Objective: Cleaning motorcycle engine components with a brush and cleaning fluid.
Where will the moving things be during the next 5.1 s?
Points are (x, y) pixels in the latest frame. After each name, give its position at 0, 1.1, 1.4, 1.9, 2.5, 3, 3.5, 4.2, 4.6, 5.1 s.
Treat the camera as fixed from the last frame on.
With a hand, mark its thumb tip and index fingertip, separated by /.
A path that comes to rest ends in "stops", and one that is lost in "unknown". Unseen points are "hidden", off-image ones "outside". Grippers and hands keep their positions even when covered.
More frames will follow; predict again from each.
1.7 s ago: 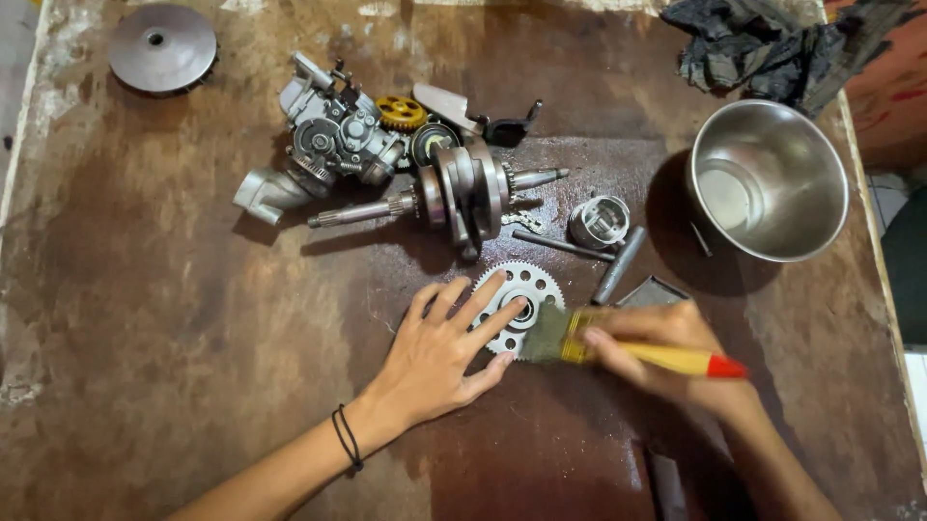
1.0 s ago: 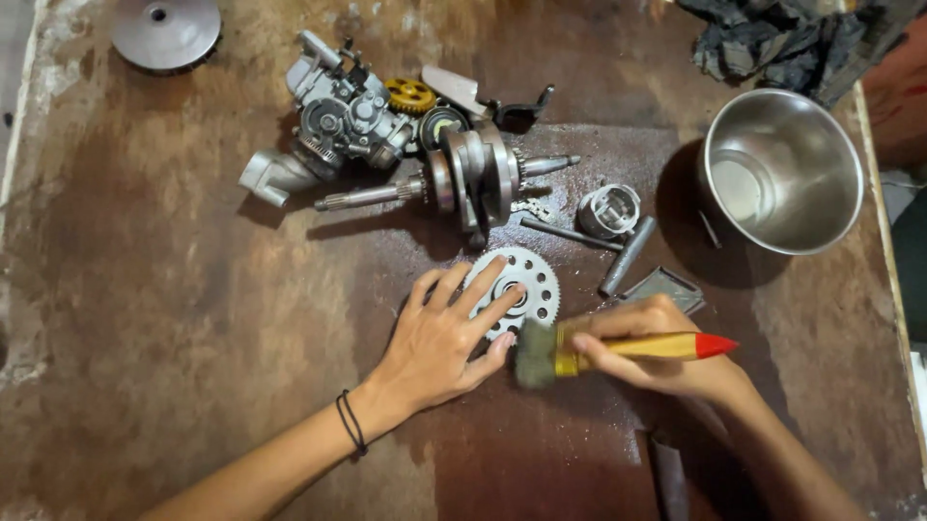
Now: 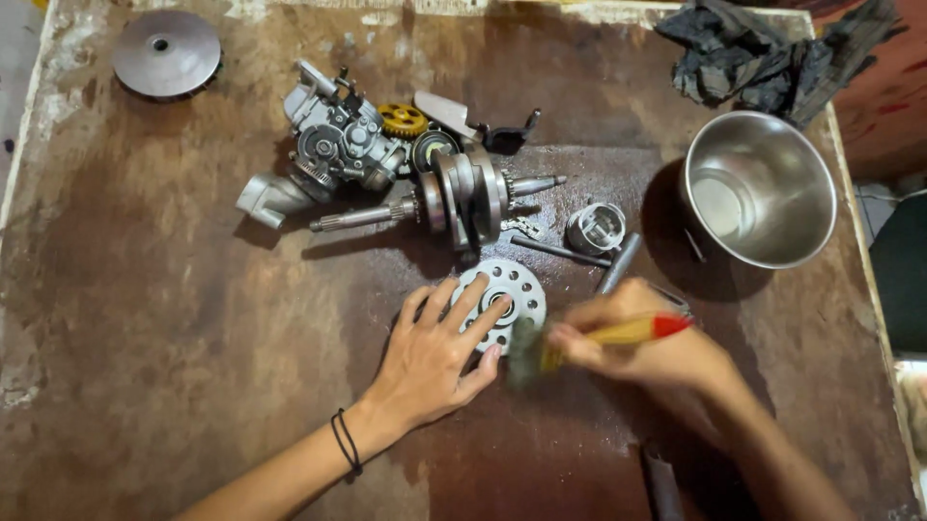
yellow paintbrush with red tip: (594, 342) (587, 332) (592, 292) (584, 329) (602, 303) (598, 276) (581, 326) (590, 290) (596, 279) (576, 338)
right hand: (554, 330)/(560, 333) (547, 330)/(554, 335) (551, 313)/(550, 315) (544, 331)/(549, 336) (556, 329)/(553, 328) (558, 302)/(553, 306) (542, 328)/(542, 331) (550, 310)/(547, 314) (561, 305)/(557, 306) (547, 340)/(548, 341)

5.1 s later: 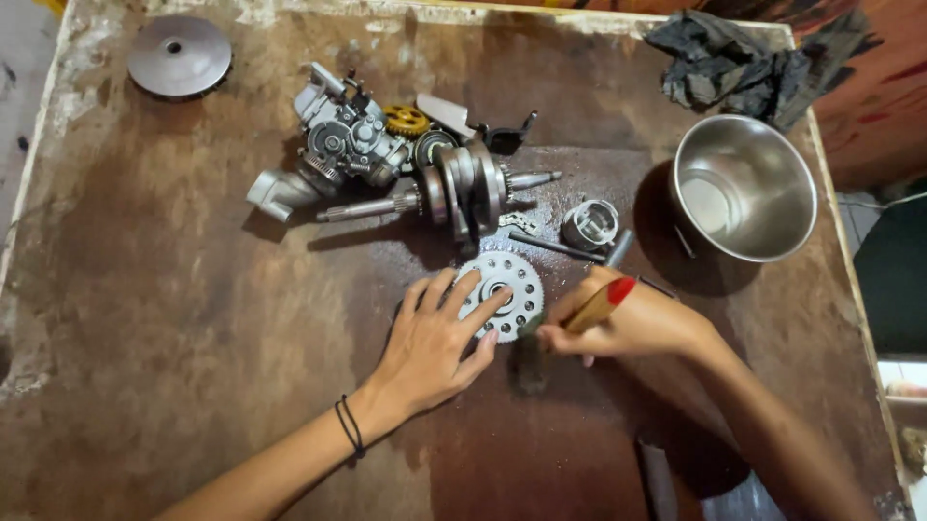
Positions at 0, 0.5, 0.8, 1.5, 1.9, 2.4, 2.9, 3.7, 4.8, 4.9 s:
yellow paintbrush with red tip: (577, 326) (567, 341) (565, 344) (578, 276) (583, 263) (571, 293) (570, 319) (557, 340) (587, 250) (575, 293)
right hand: (548, 327)/(549, 329) (542, 348)/(544, 351) (535, 343)/(536, 345) (548, 302)/(547, 302) (554, 290)/(549, 289) (542, 313)/(538, 310) (550, 322)/(543, 324) (526, 345)/(528, 344) (552, 270)/(544, 275) (544, 294)/(539, 297)

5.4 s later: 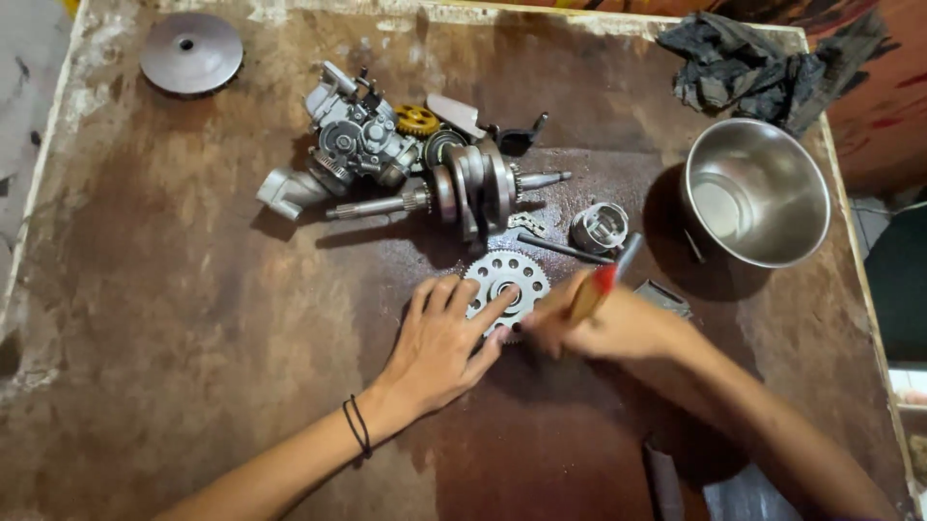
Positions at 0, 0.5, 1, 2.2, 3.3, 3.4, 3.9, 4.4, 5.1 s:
yellow paintbrush with red tip: (574, 313) (583, 234) (569, 263) (559, 290) (519, 287) (520, 299) (532, 257) (545, 290) (546, 264)
left hand: (498, 333)/(509, 286) (501, 333)/(505, 295) (504, 332)/(505, 295) (501, 342)/(480, 273) (503, 341)/(456, 247) (507, 345)/(456, 247) (505, 348)/(458, 247) stops
right hand: (539, 304)/(538, 315) (535, 241)/(546, 276) (535, 260)/(555, 290) (520, 259)/(531, 297) (472, 268)/(484, 292) (473, 268)/(489, 294) (474, 263)/(498, 283) (483, 275)/(497, 278) (486, 268)/(502, 278)

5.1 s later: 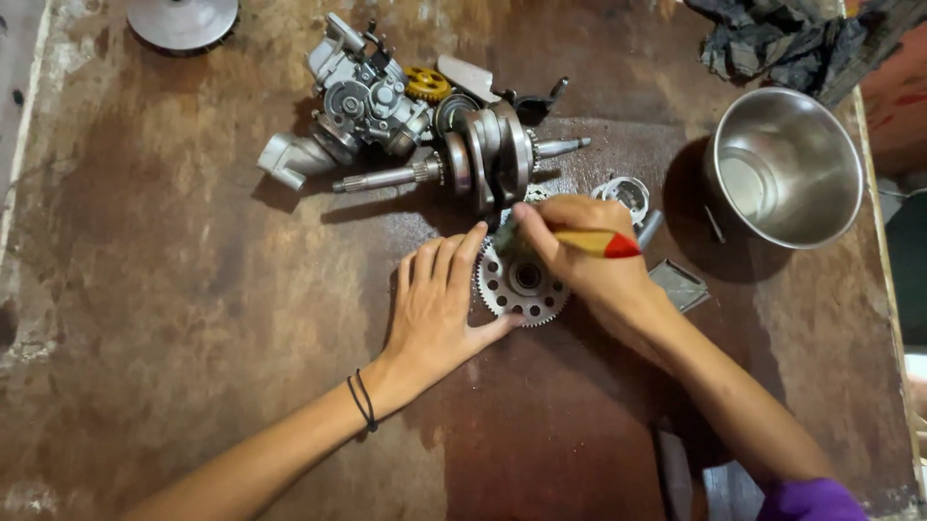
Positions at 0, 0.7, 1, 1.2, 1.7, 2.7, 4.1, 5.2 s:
yellow paintbrush with red tip: (566, 240) (553, 301) (551, 298) (561, 246) (568, 239) (622, 225) (603, 253) (611, 251)
left hand: (519, 324)/(479, 223) (517, 322)/(476, 222) (517, 322)/(475, 221) (521, 324)/(473, 222) (521, 324)/(475, 223) (521, 327)/(532, 281) (531, 354)/(529, 287) (535, 366)/(527, 292)
right hand: (503, 243)/(518, 253) (494, 263)/(513, 276) (494, 260)/(509, 274) (499, 239)/(514, 251) (499, 238)/(517, 251) (560, 226)/(556, 190) (557, 263)/(568, 263) (559, 262)/(560, 262)

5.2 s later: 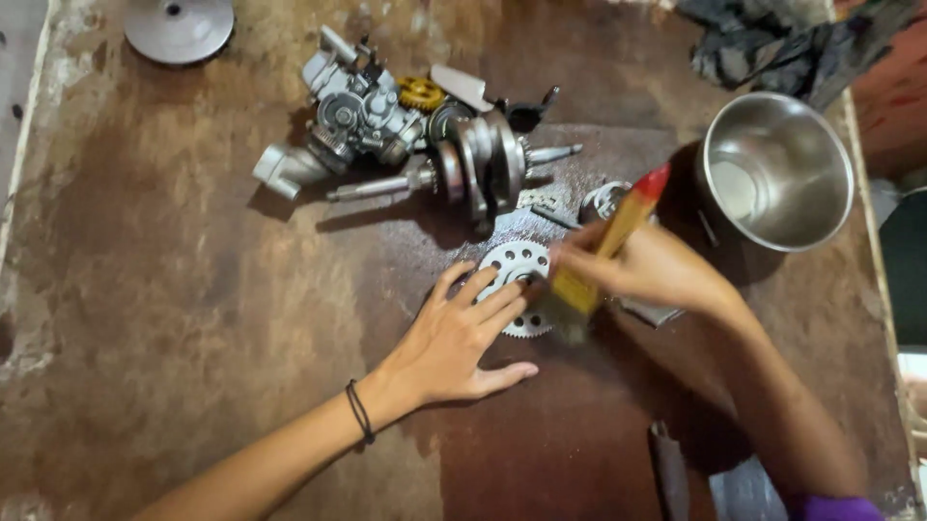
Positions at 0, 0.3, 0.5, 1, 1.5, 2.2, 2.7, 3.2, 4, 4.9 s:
yellow paintbrush with red tip: (605, 252) (581, 300) (603, 220) (580, 288) (583, 289) (576, 295) (620, 222) (590, 236) (586, 231) (592, 228)
left hand: (532, 368)/(522, 294) (534, 366)/(523, 289) (536, 365)/(526, 287) (534, 367)/(519, 291) (535, 368)/(522, 277) stops
right hand: (553, 264)/(555, 263) (541, 290)/(548, 288) (553, 247)/(558, 251) (538, 290)/(541, 284) (550, 280)/(553, 281) (543, 286)/(545, 281) (560, 246)/(561, 248) (554, 250)/(554, 252) (554, 230)/(559, 234) (554, 234)/(562, 235)

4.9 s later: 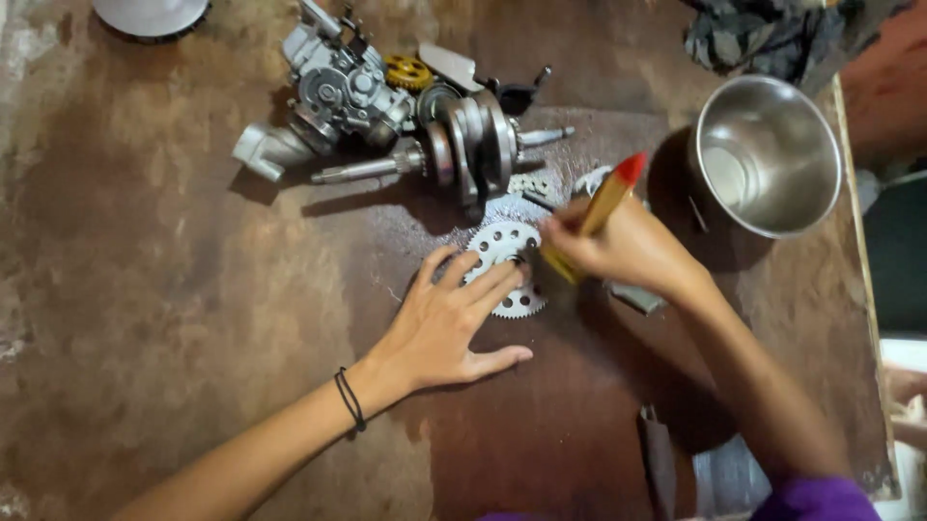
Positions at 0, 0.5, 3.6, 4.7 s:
yellow paintbrush with red tip: (591, 223) (854, 111) hidden (607, 217)
right hand: (553, 228)/(560, 229) (837, 80)/(823, 85) unknown

